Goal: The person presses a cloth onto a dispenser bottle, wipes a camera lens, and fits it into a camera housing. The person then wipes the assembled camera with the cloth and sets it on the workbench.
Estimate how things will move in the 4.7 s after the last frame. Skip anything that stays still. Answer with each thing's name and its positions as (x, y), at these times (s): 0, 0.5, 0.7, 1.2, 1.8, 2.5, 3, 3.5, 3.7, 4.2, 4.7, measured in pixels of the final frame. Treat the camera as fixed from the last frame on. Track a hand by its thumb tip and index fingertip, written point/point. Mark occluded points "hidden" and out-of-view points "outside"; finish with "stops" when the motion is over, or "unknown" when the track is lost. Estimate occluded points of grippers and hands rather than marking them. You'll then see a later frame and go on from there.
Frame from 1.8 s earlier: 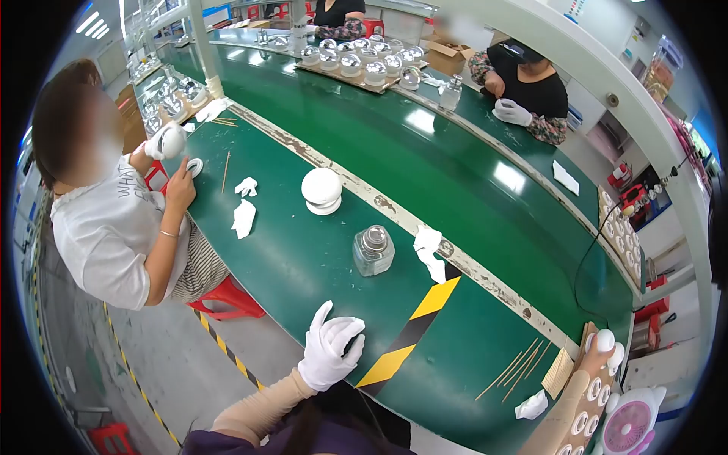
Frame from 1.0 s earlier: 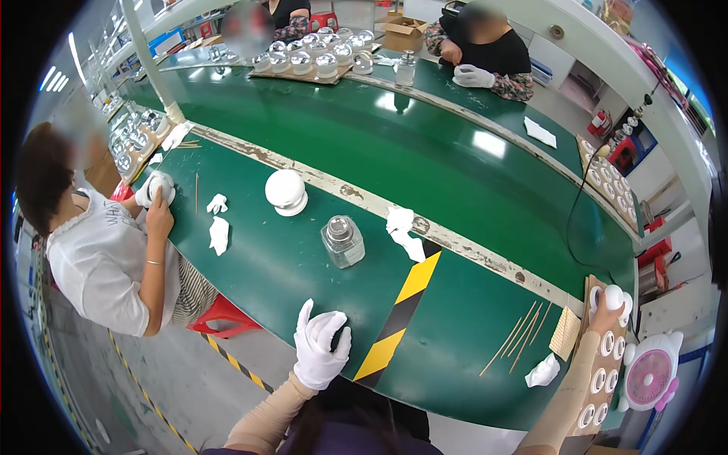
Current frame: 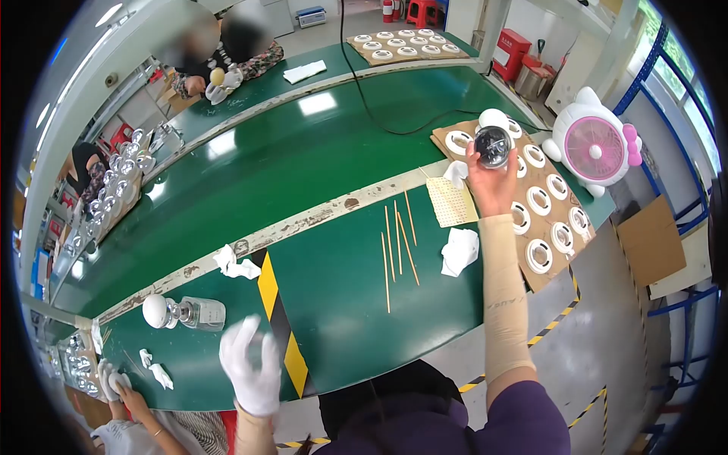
white and black spherical camera: (491, 146) (479, 163) (464, 166) (430, 182) (424, 186) (423, 186) (422, 187) (415, 191) (412, 190) (365, 244) (300, 305)
white plastic ring: hidden hidden hidden hidden hidden (179, 199) (212, 179) (233, 168) (256, 186) (312, 309) (312, 309)
left hand: (266, 341)/(252, 318) (357, 271)/(356, 248) (333, 290)/(330, 271) (275, 368)/(272, 376) (270, 373)/(270, 378) (291, 334)/(283, 325) (236, 191)/(209, 181) (239, 173)/(238, 171) (263, 203)/(260, 201) (308, 340)/(275, 312) (322, 340)/(268, 287)
right hand: (515, 150)/(488, 136) (506, 170)/(469, 154) (495, 171)/(452, 157) (459, 179)/(415, 177) (451, 183)/(407, 181) (450, 188)/(409, 178) (451, 185)/(404, 183) (443, 186)/(400, 185) (441, 188)/(397, 186) (366, 266)/(358, 226) (314, 326)/(293, 275)

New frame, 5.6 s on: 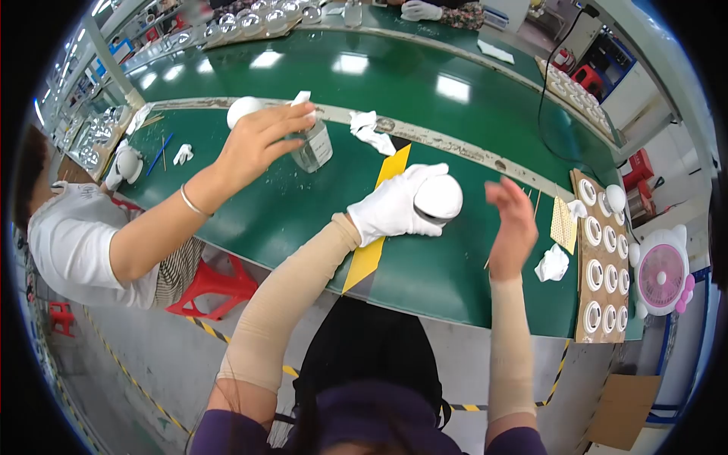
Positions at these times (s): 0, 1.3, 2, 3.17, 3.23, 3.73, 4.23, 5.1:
white and black spherical camera: (437, 198) (436, 197) (464, 185) (428, 205) (428, 206) hidden hidden (428, 204)
left hand: (442, 234)/(444, 168) (380, 133)/(410, 138) (385, 135)/(414, 143) (426, 244)/(435, 172) (424, 243)/(434, 172) unknown
right hand: (507, 207)/(498, 178) (433, 223)/(448, 169) (486, 190)/(463, 170) (611, 440)/(642, 415) outside unknown

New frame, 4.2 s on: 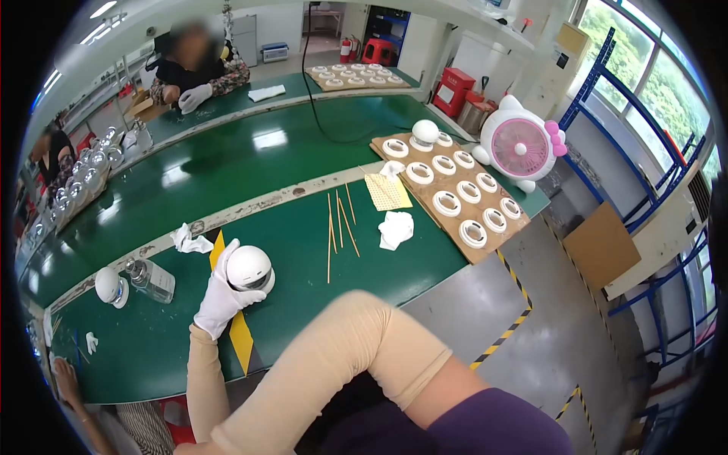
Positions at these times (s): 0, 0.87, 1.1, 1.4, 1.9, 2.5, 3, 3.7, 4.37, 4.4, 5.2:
white and black spherical camera: hidden (250, 269) (245, 270) (245, 269) (245, 269) (244, 270) (242, 272) (237, 278) stops
small white wiping cloth: (198, 245) (198, 245) (198, 245) (198, 245) (206, 248) (203, 251) (149, 234) (128, 267) stops

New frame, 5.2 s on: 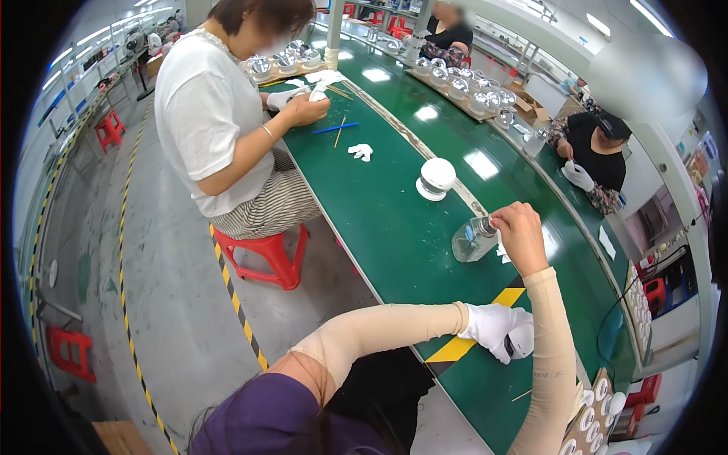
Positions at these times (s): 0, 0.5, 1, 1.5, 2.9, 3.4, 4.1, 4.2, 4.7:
small white wiping cloth: (491, 221) (493, 222) (491, 224) (491, 223) (492, 223) (514, 223) (525, 347) (516, 343) (523, 353)
left hand: (503, 362)/(533, 325) (508, 359)/(523, 339) (506, 359)/(526, 330) (507, 361)/(526, 332) (509, 358)/(521, 338) (515, 360)/(528, 340) (503, 357)/(538, 333) (509, 356)/(533, 332) (510, 357)/(534, 327)
right hand: (496, 222)/(495, 219) (496, 221)/(497, 220) (494, 222)/(496, 220) (494, 222)/(496, 219) (496, 222)/(498, 219) (517, 225)/(521, 220) (513, 355)/(519, 352) (506, 350)/(513, 346) (515, 352)/(522, 351)

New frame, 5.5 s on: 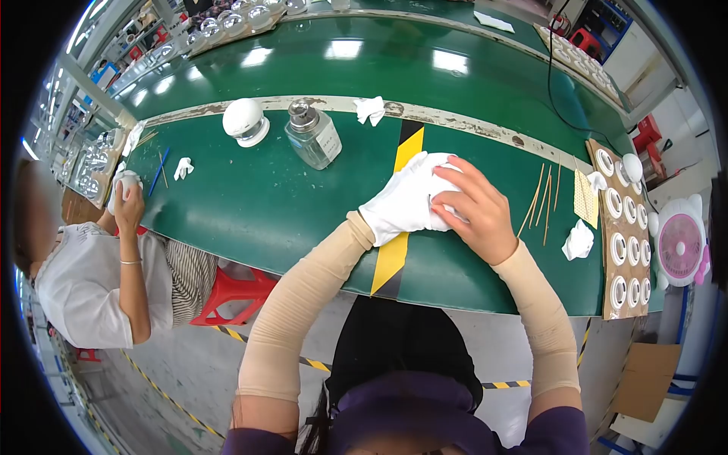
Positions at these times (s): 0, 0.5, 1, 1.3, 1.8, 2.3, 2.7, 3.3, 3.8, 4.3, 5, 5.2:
small white wiping cloth: (445, 206) (448, 202) (484, 196) (485, 200) (485, 207) (478, 197) (472, 189) (455, 200) (443, 204) (478, 207) (480, 204) (471, 207)
left hand: (456, 222)/(462, 176) (458, 225)/(461, 176) (460, 224)/(453, 166) (457, 222)/(459, 165) (456, 228)/(458, 162) (461, 225)/(462, 163) (464, 225)/(461, 163) (462, 223)/(456, 161) (457, 221)/(452, 159) (464, 216)/(438, 159) (461, 216)/(466, 177) (464, 218)/(471, 183)
right hand: (441, 208)/(444, 203) (453, 208)/(457, 202) (483, 203)/(484, 197) (437, 198)/(439, 193) (486, 214)/(487, 208) (462, 215)/(470, 208) (466, 198)/(469, 194) (452, 204)/(455, 199) (437, 201)/(439, 197) (466, 209)/(471, 203) (469, 200)/(473, 201) (461, 201)/(470, 198)

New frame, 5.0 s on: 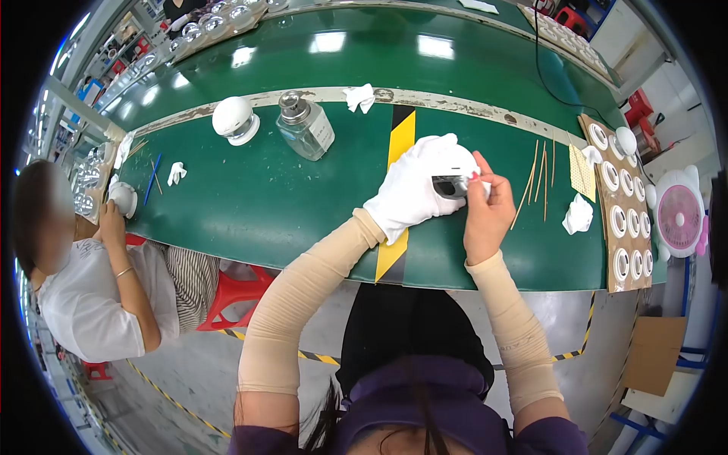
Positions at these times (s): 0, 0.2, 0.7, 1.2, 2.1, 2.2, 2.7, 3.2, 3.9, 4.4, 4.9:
small white wiping cloth: (478, 182) (469, 186) (482, 185) (481, 192) (473, 179) (470, 170) (463, 174) (460, 166) (457, 169) (475, 171) (473, 176)
left hand: (460, 196)/(462, 157) (462, 197)/(468, 161) (462, 193)/(468, 161) (461, 191)/(467, 160) (464, 194)/(470, 172) (465, 191)/(464, 160) (462, 198)/(457, 148) (456, 191)/(445, 152) (459, 198)/(461, 183) (461, 199)/(460, 151) (460, 199)/(448, 141)
right hand: (466, 179)/(471, 179) (458, 180)/(467, 177) (460, 181)/(470, 172) (464, 183)/(471, 179) (467, 181)/(471, 174) (470, 182)/(468, 168) (453, 176)/(464, 152) (456, 175)/(456, 138) (448, 190)/(453, 144) (461, 177)/(459, 148) (451, 185)/(453, 147)

